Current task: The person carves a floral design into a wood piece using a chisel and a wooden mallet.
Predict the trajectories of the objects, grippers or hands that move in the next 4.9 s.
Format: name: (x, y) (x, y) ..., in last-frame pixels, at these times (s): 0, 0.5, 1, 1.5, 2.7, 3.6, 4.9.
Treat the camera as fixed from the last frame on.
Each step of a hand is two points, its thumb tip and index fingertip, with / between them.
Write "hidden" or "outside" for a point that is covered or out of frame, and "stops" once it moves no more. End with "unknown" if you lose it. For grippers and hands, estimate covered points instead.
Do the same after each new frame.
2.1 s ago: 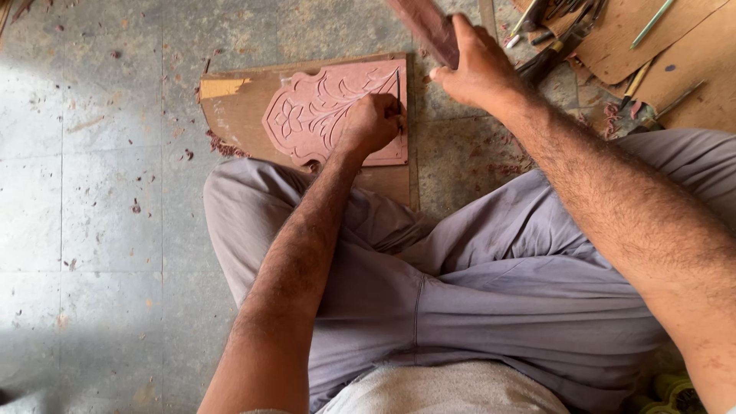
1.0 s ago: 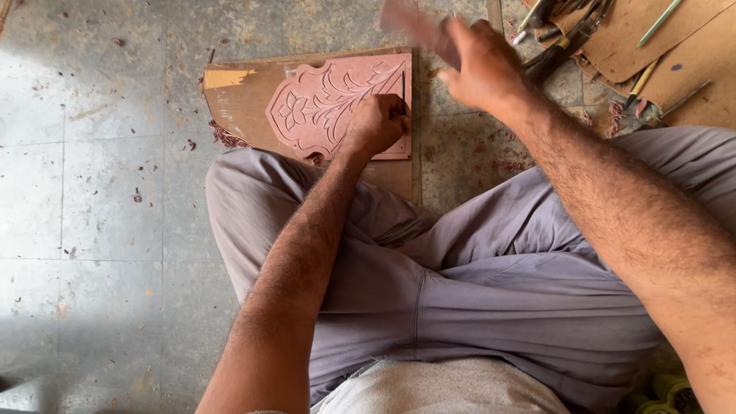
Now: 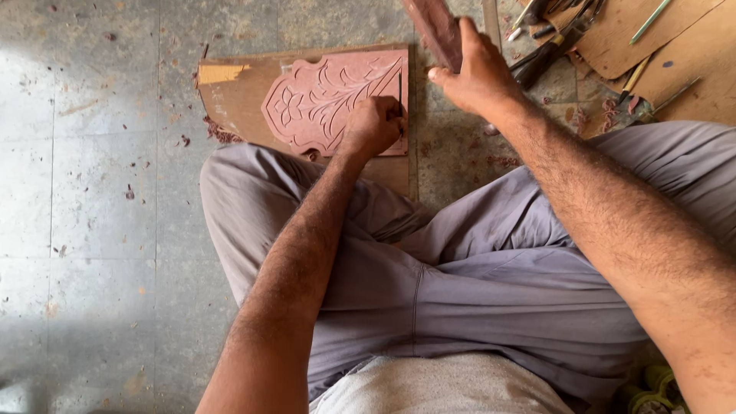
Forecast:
wooden mallet: (451, 48) (447, 51) (447, 65) (451, 77) (444, 80) (461, 53) (441, 37)
thin metal chisel: (400, 94) (400, 98) (400, 100) (401, 103) (400, 110) hidden (373, 40)
left hand: (400, 121)/(401, 119) (399, 124)/(401, 121) (399, 128)/(401, 123) (399, 130)/(400, 124) (401, 133)/(401, 131) (390, 121)/(387, 123) (374, 37)/(370, 39)
right hand: (437, 78)/(454, 32) (436, 79)/(455, 28) (444, 88)/(445, 51) (441, 90)/(437, 55) (444, 103)/(430, 59) (451, 78)/(467, 41) (419, 63)/(446, 29)

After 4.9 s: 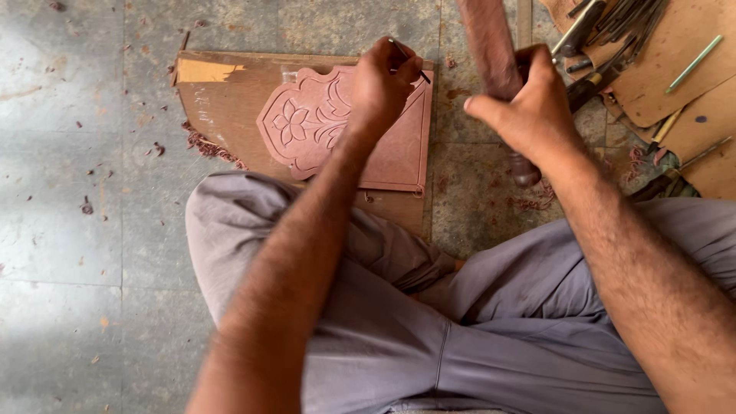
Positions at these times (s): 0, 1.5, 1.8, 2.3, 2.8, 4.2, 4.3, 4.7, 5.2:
wooden mallet: (504, 80) (478, 166) (478, 166) (493, 144) (518, 134) (512, 159) stops
thin metal chisel: (412, 62) hidden (418, 109) (360, 10) (76, 151) (252, 76) hidden hidden hidden
carved reddish wood panel: (347, 127) (347, 127) (347, 127) (347, 127) (347, 127) (377, 141) (372, 141) (377, 136) (376, 129)
brown plywood base board: (301, 136) (301, 136) (301, 136) (301, 136) (301, 136) (337, 161) (333, 157) (331, 152) (331, 144)
left hand: (412, 59)/(408, 60) (415, 117)/(438, 99) (422, 100)/(443, 97) (382, 16)/(390, 11) (98, 124)/(109, 117) (263, 121)/(258, 112) (259, 127)/(255, 120) (258, 140)/(259, 137) (280, 127)/(281, 127)
right hand: (475, 107)/(509, 70) (458, 192)/(471, 144) (456, 190)/(471, 144) (466, 166)/(497, 124) (493, 143)/(524, 125) (428, 124)/(449, 77) (429, 124)/(451, 80) (424, 129)/(448, 86) (425, 124)/(453, 80)

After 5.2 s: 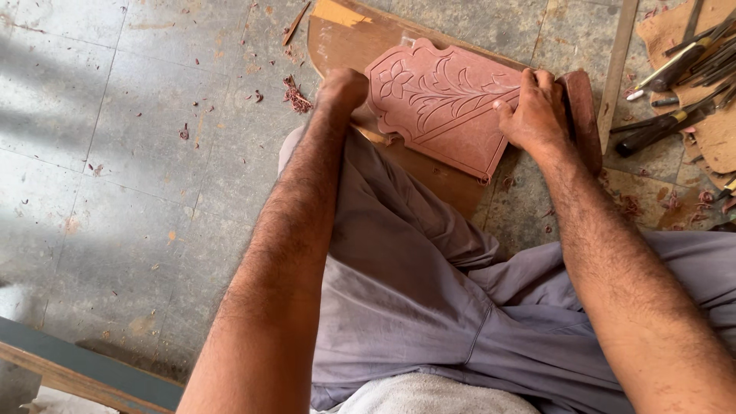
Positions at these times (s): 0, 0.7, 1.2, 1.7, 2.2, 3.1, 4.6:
thin metal chisel: hidden (413, 17) (414, 33) (419, 18) outside (449, 47) (458, 108)
carved reddish wood panel: (446, 106) (490, 68) (492, 66) (498, 52) (513, 35) (489, 120) (521, 103)
brown plywood base board: (405, 103) (455, 69) (458, 66) (464, 53) (473, 36) (470, 92) (503, 74)
left hand: (357, 87)/(356, 89) (412, 25)/(414, 36) (415, 45)/(414, 59) (417, 25)/(423, 43) (436, 1)/(441, 22) (444, 56)/(434, 70) (445, 129)/(447, 129)
right hand: (497, 107)/(533, 72) (532, 89)/(577, 67) (533, 89)/(575, 64) (529, 89)/(572, 64) (533, 88)/(574, 60) (503, 180)/(530, 179) (553, 145)/(593, 132)

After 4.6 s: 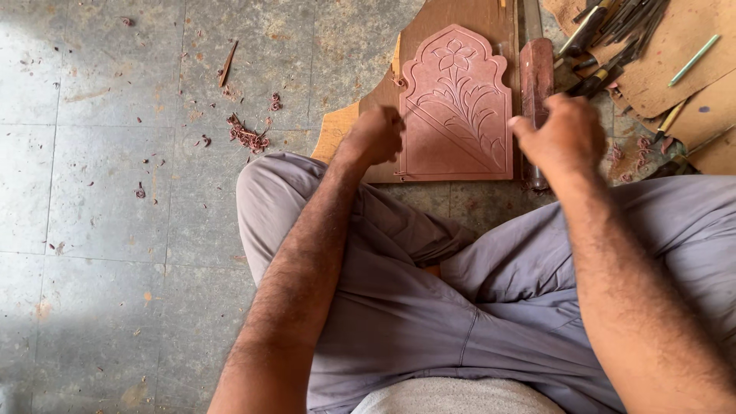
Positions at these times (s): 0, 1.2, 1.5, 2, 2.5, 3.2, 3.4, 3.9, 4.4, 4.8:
wooden mallet: (537, 106) (509, 91) (508, 89) (521, 93) (518, 66) (555, 37) (576, 22) (530, 73) (528, 72) (536, 59)
thin metal chisel: (407, 114) (368, 103) (345, 85) hidden hidden (429, 145) (431, 150) (390, 73) (410, 74) (402, 65)
left hand: (400, 137)/(402, 136) (362, 121)/(353, 119) (358, 111)/(335, 102) (341, 105)/(331, 105) (369, 101)/(356, 107) (420, 160)/(408, 147) (425, 164)/(410, 152) (403, 95)/(384, 100) (411, 80)/(404, 94) (398, 72)/(399, 83)
right hand: (504, 131)/(539, 110) (501, 107)/(529, 93) (489, 116)/(528, 92) (499, 109)/(527, 90) (494, 91)/(540, 59) (513, 86)/(539, 45) (517, 66)/(538, 35) (504, 106)/(540, 66) (497, 107)/(537, 69) (501, 102)/(534, 72)

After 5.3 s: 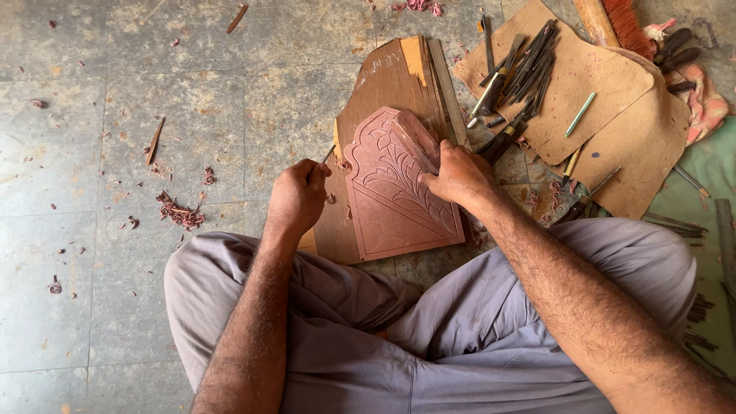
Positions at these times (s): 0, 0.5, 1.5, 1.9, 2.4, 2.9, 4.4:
wooden mallet: (437, 161) (442, 165) (399, 152) (402, 153) (392, 154) (405, 147) (389, 147)
thin metal chisel: (325, 158) (268, 129) (333, 179) (338, 175) (343, 182) stops
left hand: (321, 165)/(325, 174) (267, 145)/(282, 142) (338, 183)/(335, 172) (338, 181)/(341, 174) (343, 182)/(345, 181) stops
right hand: (421, 180)/(445, 152) (422, 180)/(451, 144) (391, 162)/(384, 127) (391, 163)/(386, 129) (386, 168)/(369, 127) (394, 164)/(388, 127) (389, 163)/(374, 128)

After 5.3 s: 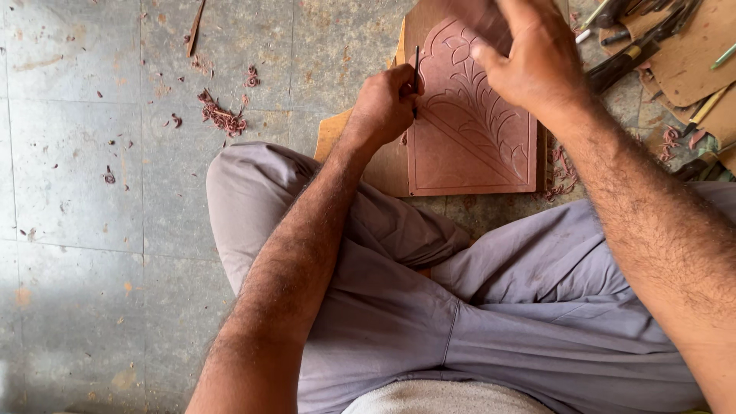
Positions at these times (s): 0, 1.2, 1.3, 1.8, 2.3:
wooden mallet: (504, 29) (511, 27) (505, 26) (493, 37) (481, 42)
right hand: (480, 55)/outside (491, 42)/(501, 1) (483, 46)/(490, 2) (457, 61)/outside (453, 65)/outside

